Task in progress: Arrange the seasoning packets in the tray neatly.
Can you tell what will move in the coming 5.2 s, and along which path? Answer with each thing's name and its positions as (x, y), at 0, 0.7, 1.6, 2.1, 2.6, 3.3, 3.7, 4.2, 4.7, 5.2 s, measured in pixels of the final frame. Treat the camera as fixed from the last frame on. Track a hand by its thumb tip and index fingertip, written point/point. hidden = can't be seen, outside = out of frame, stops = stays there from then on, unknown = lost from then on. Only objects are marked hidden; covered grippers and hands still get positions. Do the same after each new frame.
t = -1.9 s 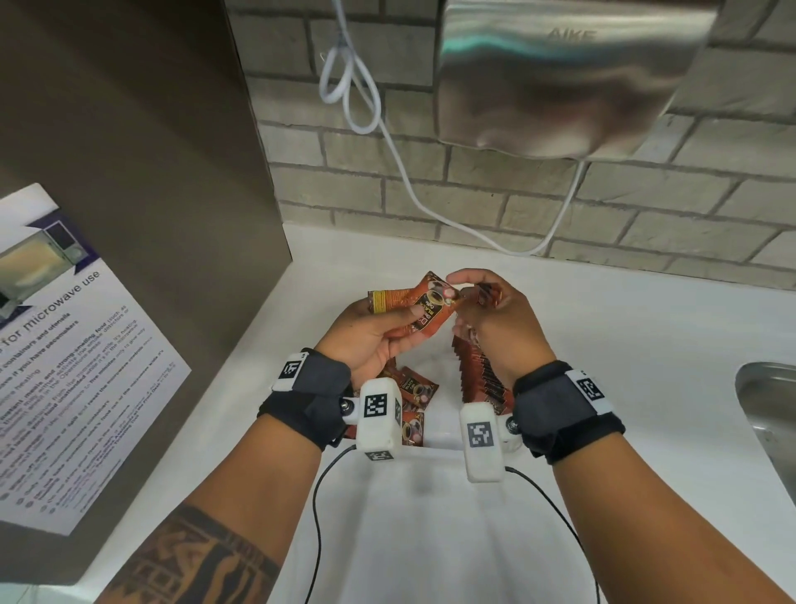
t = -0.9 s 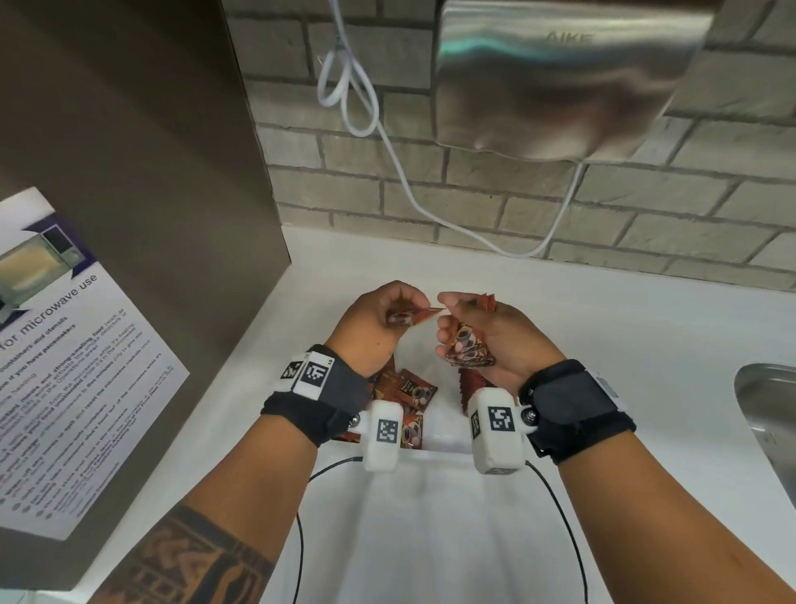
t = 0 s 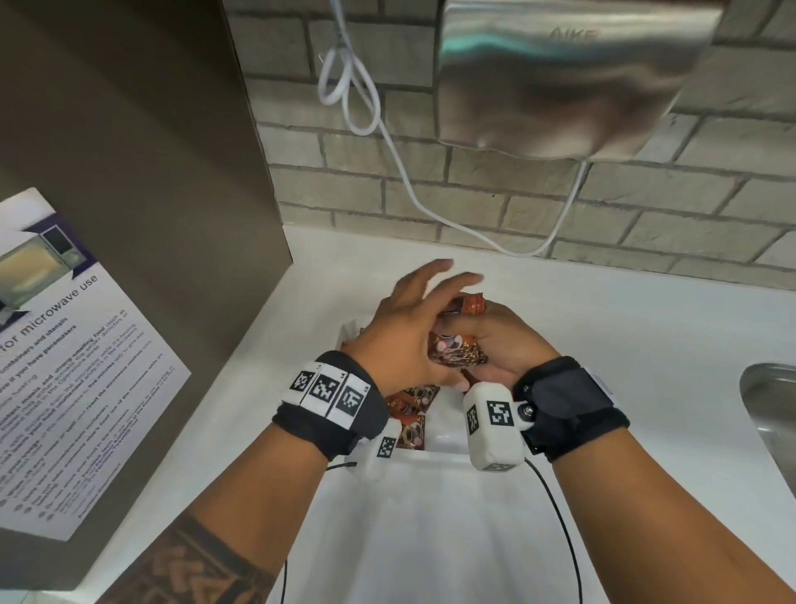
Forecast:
stack of orange seasoning packets: (458, 336) (464, 346) (423, 313) (415, 302) (388, 361) hidden hidden (419, 322) (422, 308) (398, 329)
orange seasoning packet: hidden hidden hidden hidden (442, 307) (436, 330) (437, 328) hidden hidden hidden
left hand: (464, 384)/(476, 279) (470, 366)/(494, 303) (445, 294)/(454, 284) (441, 336)/(443, 292) (425, 340)/(409, 343) (443, 356)/(429, 362) (443, 356)/(427, 366) (434, 344)/(434, 339) (440, 330)/(439, 319) (426, 341)/(392, 357)
right hand: (431, 332)/(424, 310) (447, 331)/(440, 325) (446, 287)/(458, 269) (438, 294)/(439, 276) (458, 292)/(453, 292) (448, 318)/(446, 323) (448, 317)/(440, 310) (433, 320)/(435, 311) (437, 301)/(438, 294) (447, 296)/(446, 297)

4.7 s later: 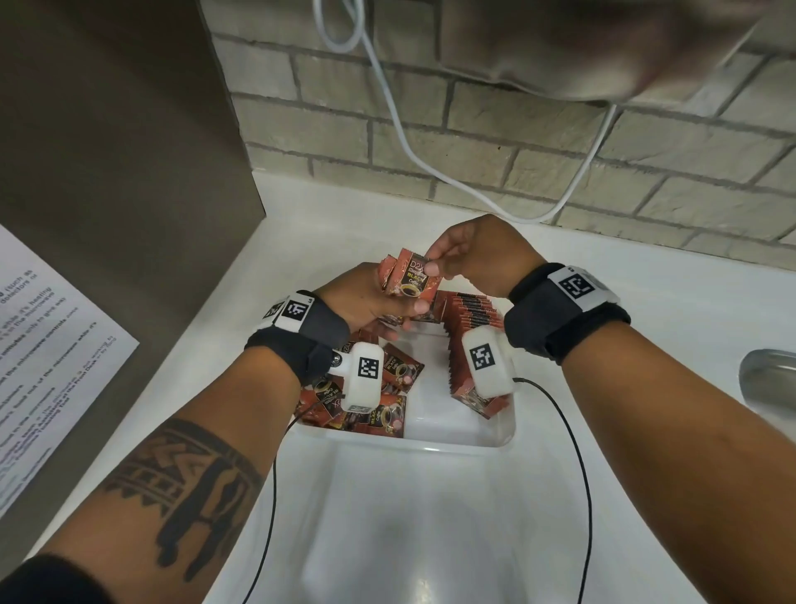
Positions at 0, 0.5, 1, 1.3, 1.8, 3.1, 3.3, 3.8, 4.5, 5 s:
stack of orange seasoning packets: (408, 279) (380, 301) hidden hidden hidden (400, 323) (401, 321) (405, 315) (411, 307) (416, 288)
left hand: (427, 306)/(428, 293) (412, 317)/(373, 332) (430, 347)/(403, 350) (433, 339)/(407, 346) (440, 340)/(409, 345) (406, 347)/(395, 351) (418, 348)/(403, 347) (425, 345)/(409, 347) (419, 327)/(426, 329) (430, 317)/(432, 310)
right hand: (426, 271)/(428, 264) (438, 266)/(437, 267) (439, 294)/(436, 297) (441, 295)/(433, 300) (442, 294)/(431, 289) (447, 269)/(443, 271) (444, 290)/(440, 297) (440, 296)/(435, 301) (433, 283)/(432, 283) (434, 274)/(433, 273)

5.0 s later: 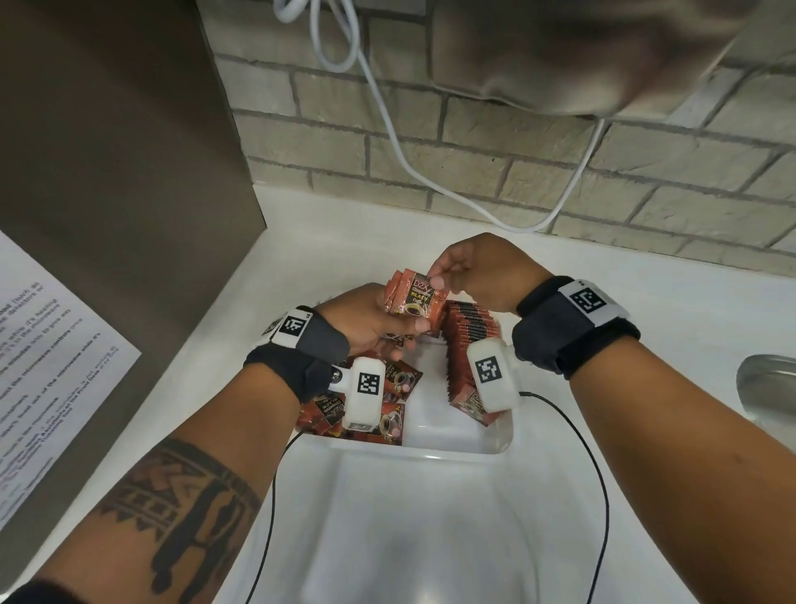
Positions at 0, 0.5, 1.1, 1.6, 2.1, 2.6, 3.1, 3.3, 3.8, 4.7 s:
stack of orange seasoning packets: (413, 296) (395, 321) (420, 341) (426, 337) (425, 336) (417, 299) (415, 312) (417, 303) (419, 344) (422, 337)
left hand: (427, 325)/(429, 318) (414, 349)/(396, 359) (429, 358)/(409, 361) (435, 357)/(409, 358) (440, 352)/(409, 364) (427, 326)/(437, 323) (424, 339)/(422, 336) (429, 326)/(426, 322) (435, 360)/(412, 363) (436, 357)/(422, 360)
right hand: (430, 283)/(429, 281) (450, 284)/(440, 288) (440, 298)/(437, 307) (445, 310)/(432, 315) (447, 299)/(433, 309) (436, 289)/(436, 286) (434, 294)/(437, 287) (434, 289)/(434, 287) (446, 309)/(434, 318) (441, 309)/(435, 302)

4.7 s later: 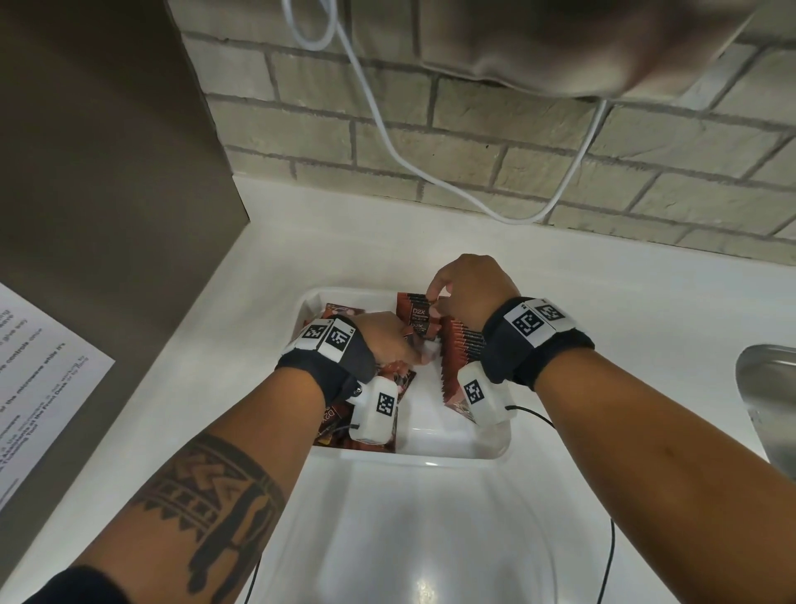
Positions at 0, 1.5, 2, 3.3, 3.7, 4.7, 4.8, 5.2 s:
stack of orange seasoning packets: (414, 336) (419, 288) (418, 317) stops
left hand: (429, 357)/(415, 359) (432, 323)/(437, 309) (406, 355)/(410, 356) (418, 350)/(417, 350) (357, 348)/(366, 343) (324, 350)/(330, 329) (324, 349)/(332, 326) (335, 347)/(343, 299)
right hand: (434, 307)/(428, 299) (434, 270)/(429, 274) (435, 302)/(430, 310) (450, 291)/(431, 298) (412, 380)/(404, 388) (375, 367)/(387, 364) (372, 356)/(386, 364) (357, 351)/(361, 348)

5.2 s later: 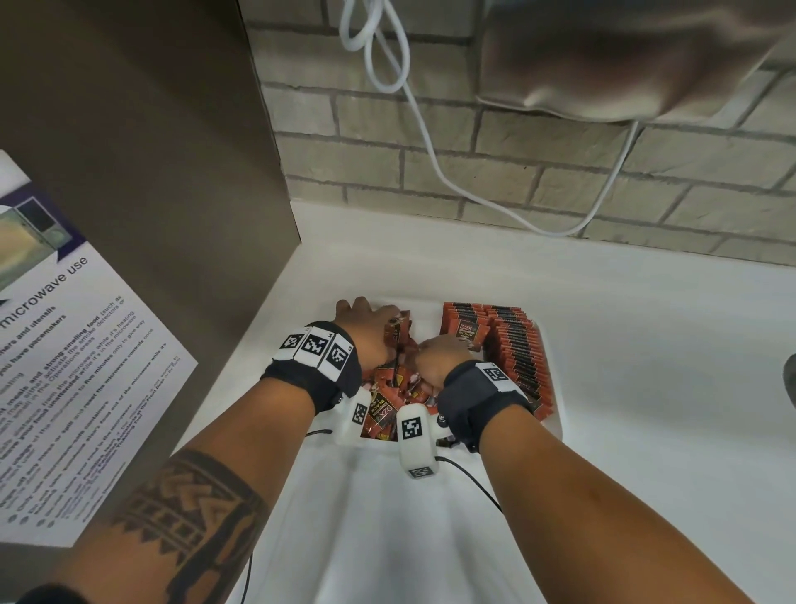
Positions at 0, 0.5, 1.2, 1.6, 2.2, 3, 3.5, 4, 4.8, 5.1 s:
bunch of orange seasoning packets: (398, 331) (396, 336) (385, 315) (349, 309) (343, 315) (341, 305) (415, 303) (462, 334) (417, 316) (425, 315)
small bunch of orange seasoning packets: hidden hidden hidden hidden (393, 316) (407, 287) hidden hidden (482, 322) (482, 325)
left hand: (391, 351)/(395, 308) (385, 355)/(400, 330) (388, 303)/(385, 303) (341, 293)/(338, 289) (338, 302)/(335, 299) (337, 300)/(339, 293) (394, 282)/(415, 278) (473, 337)/(468, 295) (423, 302)/(418, 282) (433, 304)/(426, 280)
right hand: (411, 355)/(412, 354) (425, 348)/(440, 364) (402, 311)/(405, 325) (400, 330)/(401, 327) (405, 314)/(407, 316) (431, 282)/(426, 289) (442, 298)/(439, 306) (466, 319)/(476, 306) (494, 335)/(487, 323) (485, 334)/(467, 319)

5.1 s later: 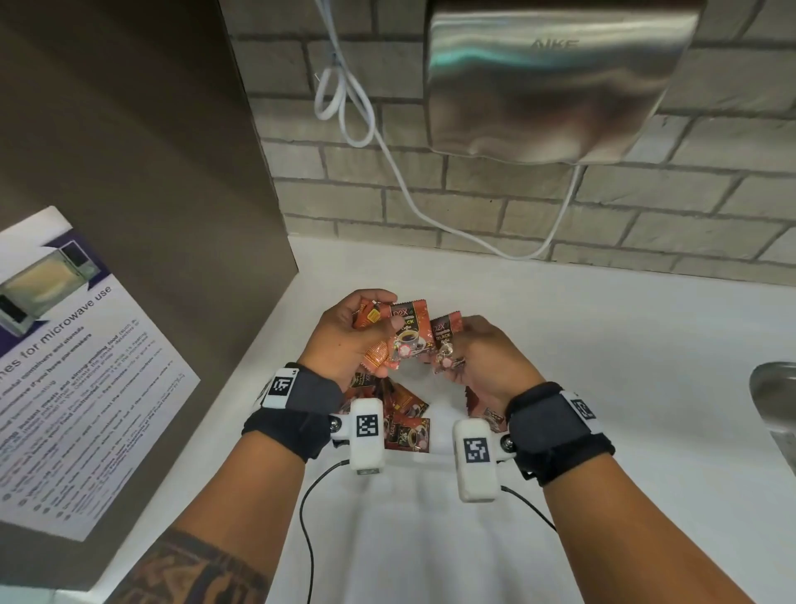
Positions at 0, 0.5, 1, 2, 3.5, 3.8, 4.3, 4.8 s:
bunch of orange seasoning packets: (394, 330) (386, 331) (379, 340) (386, 335) (392, 327) (385, 324) (383, 332) (395, 337)
small bunch of orange seasoning packets: (446, 339) (423, 346) (441, 348) (449, 333) (433, 334) (448, 332) (434, 338) (445, 327)
left hand: (400, 320)/(395, 300) (407, 321)/(399, 297) (392, 330)/(391, 305) (389, 319)/(385, 299) (399, 319)/(395, 295) (389, 317)/(384, 292) (377, 295)/(388, 301) (407, 338)/(398, 301)
right hand: (448, 346)/(434, 334) (409, 305)/(404, 313) (415, 330)/(417, 317) (429, 345)/(422, 310) (415, 317)/(414, 308) (446, 317)/(443, 296) (425, 319)/(424, 310) (417, 326)/(423, 298)

